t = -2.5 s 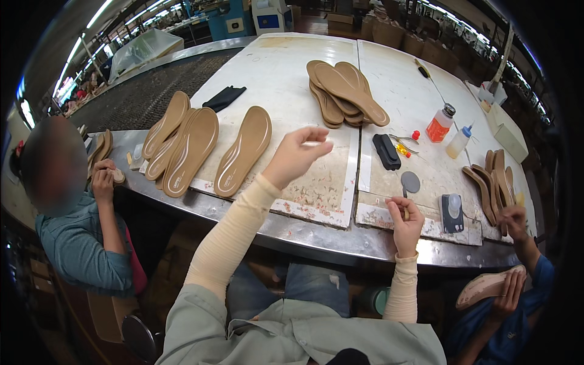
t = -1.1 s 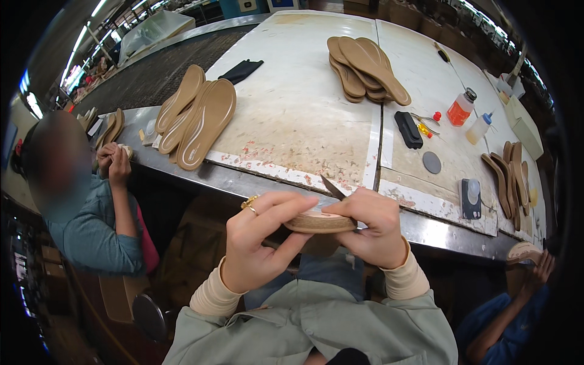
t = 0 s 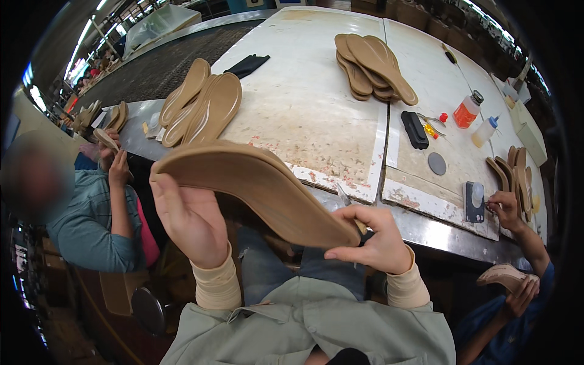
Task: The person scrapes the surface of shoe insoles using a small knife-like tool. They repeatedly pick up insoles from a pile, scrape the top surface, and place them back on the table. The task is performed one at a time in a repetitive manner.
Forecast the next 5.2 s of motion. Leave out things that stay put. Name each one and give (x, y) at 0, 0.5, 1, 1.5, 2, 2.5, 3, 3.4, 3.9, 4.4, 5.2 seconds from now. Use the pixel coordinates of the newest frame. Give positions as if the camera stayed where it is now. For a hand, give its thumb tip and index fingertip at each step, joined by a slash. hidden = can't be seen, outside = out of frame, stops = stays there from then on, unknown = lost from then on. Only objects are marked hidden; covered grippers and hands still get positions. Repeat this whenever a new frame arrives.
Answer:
tan cork-edged insole: (260, 190) (256, 200) (283, 210) (298, 227) (307, 231) (296, 197) (290, 197) (327, 211) (367, 242) (369, 247) (323, 239)
small wooden-handled knife: (352, 212) (356, 206) (385, 190) (357, 205) (418, 204) (489, 213) (484, 205) (493, 203) (425, 260) (423, 264) (401, 280)
left hand: (160, 180)/(167, 156) (171, 197)/(167, 180) (220, 216)/(202, 208) (271, 223)/(263, 204) (298, 233)/(299, 211) (300, 211)/(296, 194) (283, 245)/(278, 196) (342, 256)/(338, 210) (367, 261)/(372, 230) (371, 259)/(377, 230) (347, 289)/(343, 272)
right hand: (329, 251)/(335, 224) (336, 240)/(331, 212) (353, 216)/(357, 201) (334, 239)/(326, 225) (366, 237)/(394, 181) (489, 211)/(488, 208) (481, 203)/(480, 205) (492, 202)/(493, 202) (394, 263)/(408, 251) (392, 263)/(403, 255) (375, 292)/(390, 276)

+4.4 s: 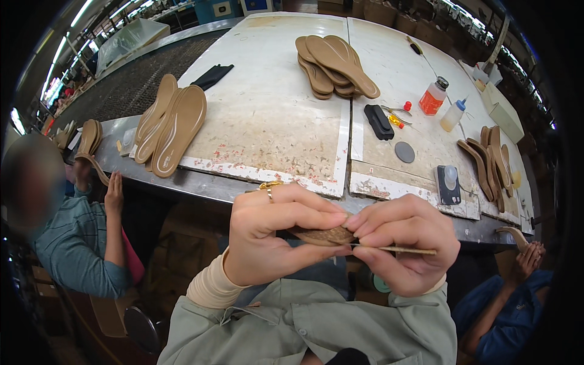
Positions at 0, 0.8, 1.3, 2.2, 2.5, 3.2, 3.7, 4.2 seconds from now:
tan cork-edged insole: (321, 235) (286, 231) (282, 232) (327, 229) (322, 220) (324, 219) (326, 216) (330, 217)
small wooden-handled knife: (388, 248) (367, 267) (370, 234) (391, 226) (435, 220) (463, 188) (462, 189) (437, 235)
left hand: (338, 250)/(338, 220) (316, 281)/(308, 265) (307, 282)/(297, 259) (344, 272)/(346, 239) (353, 268)/(355, 237) (339, 266)/(329, 239) (343, 261)/(331, 235) (361, 256)/(357, 231)
right hand: (355, 251)/(366, 241) (342, 281)/(356, 264) (343, 260)/(348, 208) (357, 246)/(368, 205) (419, 215)/(426, 178) (457, 186)/(458, 188) (457, 186)/(458, 188) (421, 235)/(429, 225)

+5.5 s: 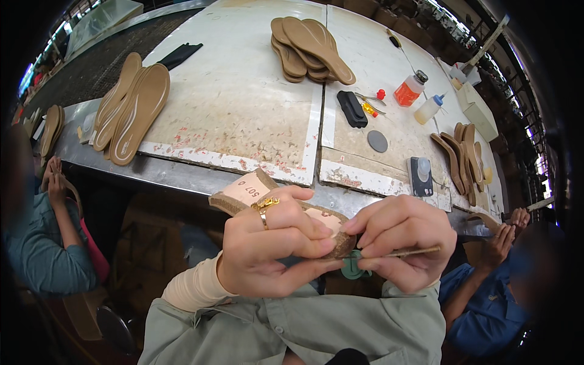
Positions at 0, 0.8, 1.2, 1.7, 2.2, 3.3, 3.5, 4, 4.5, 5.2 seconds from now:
tan cork-edged insole: (292, 214) (285, 220) (283, 219) (241, 229) (207, 220) (215, 186) (212, 187) (231, 201) (299, 9) (248, 65)
small wooden-handled knife: (392, 255) (354, 212) (355, 210) (325, 199) (313, 191) (344, 178) (340, 179) (362, 159) (401, 164) (372, 168)
left hand: (333, 264)/(324, 251) (327, 276)/(318, 262) (326, 272)/(321, 260) (269, 241)/(265, 225) (171, 228)/(153, 191) (160, 203)/(144, 193) (154, 209)/(138, 198) (173, 164)/(178, 165) (271, 14)/(270, 23) (175, 127)/(165, 104)
right hand: (360, 264)/(366, 250) (334, 234)/(324, 213) (333, 230)/(326, 210) (294, 232)/(291, 194) (304, 217)/(291, 193) (322, 199)/(322, 177) (318, 200)/(318, 177) (344, 171)/(345, 158) (379, 171)/(380, 157) (353, 177)/(351, 166)

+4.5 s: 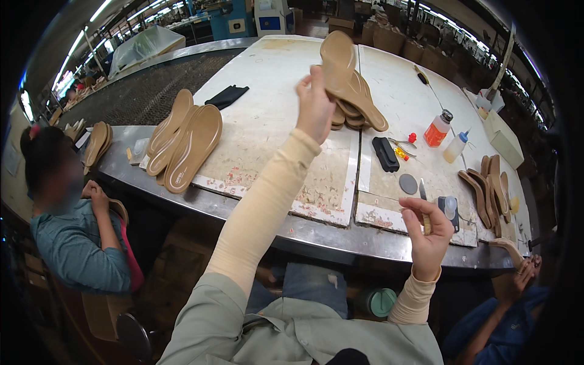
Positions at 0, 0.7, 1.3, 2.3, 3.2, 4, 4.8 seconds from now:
tan cork-edged insole: (338, 68) (298, 115) stops
tan cork-edged insole: (194, 148) (194, 148) (289, 181) (298, 253) (269, 232) (300, 255) (265, 232)
small wooden-handled knife: (425, 206) (401, 210) (367, 200) (334, 227) (360, 221) (342, 231) (362, 207)
left hand: (315, 71)/(313, 77) (227, 164)/(219, 143) (256, 212)/(261, 195) (288, 252)/(290, 240) (203, 228)/(194, 226) (298, 272)/(300, 244) (215, 248)/(200, 222)
right hand: (406, 213)/(407, 201) (384, 219)/(383, 209) (346, 213)/(348, 198) (319, 255)/(315, 238) (344, 246)/(341, 228) (316, 259)/(316, 246) (338, 238)/(344, 207)

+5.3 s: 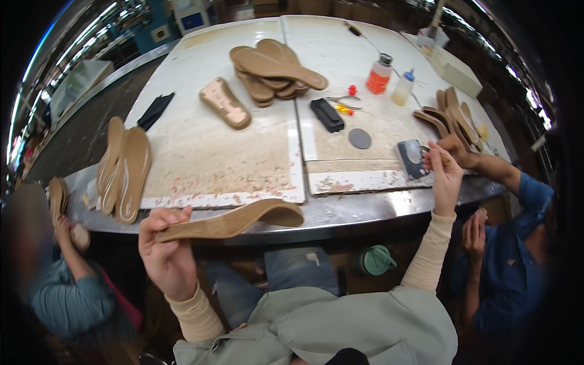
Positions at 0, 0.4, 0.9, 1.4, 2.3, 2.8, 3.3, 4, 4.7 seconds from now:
tan cork-edged insole: (228, 222) (239, 222) (241, 224) (235, 234) (240, 238) (238, 246) (237, 256) (234, 268) (237, 264)
small wooden-handled knife: (431, 155) (430, 160) (429, 158) (354, 189) (294, 250) (296, 256) (271, 225) (249, 256) (254, 249)
left hand: (175, 247)/(162, 223) (175, 251)/(166, 230) (183, 259)/(175, 234) (235, 260)/(208, 239) (251, 260)/(225, 237) (253, 275)/(221, 255) (251, 290)/(224, 269) (238, 304)/(221, 291) (241, 298)/(225, 281)
right hand: (432, 153)/(429, 144) (426, 157)/(425, 159) (425, 157)/(426, 159) (328, 194)/(332, 185) (259, 262)/(259, 248) (262, 266)/(266, 257) (270, 260)/(255, 234) (252, 275)/(232, 264) (256, 270)/(237, 258)

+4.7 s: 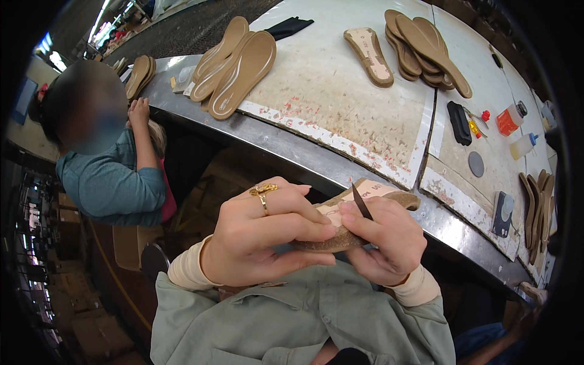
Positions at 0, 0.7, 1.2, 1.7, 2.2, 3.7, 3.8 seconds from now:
tan cork-edged insole: (342, 219) (346, 201) (351, 173) (376, 186) (392, 196) (411, 195) (411, 193)
small wooden-handled knife: (365, 212) (431, 198) (453, 183) (469, 203) (507, 228) (477, 211) (457, 204)
left hand: (326, 256)/(326, 232) (296, 212)/(307, 194) (279, 188)/(271, 167) (306, 190)/(306, 170) (332, 187)/(333, 172) (368, 189)/(380, 179) (371, 191)/(381, 177)
right hand: (349, 233)/(347, 213) (406, 207)/(416, 186) (431, 188)/(437, 182) (447, 206)/(454, 202) (496, 224)/(516, 206) (458, 200)/(461, 194) (446, 200)/(448, 194)

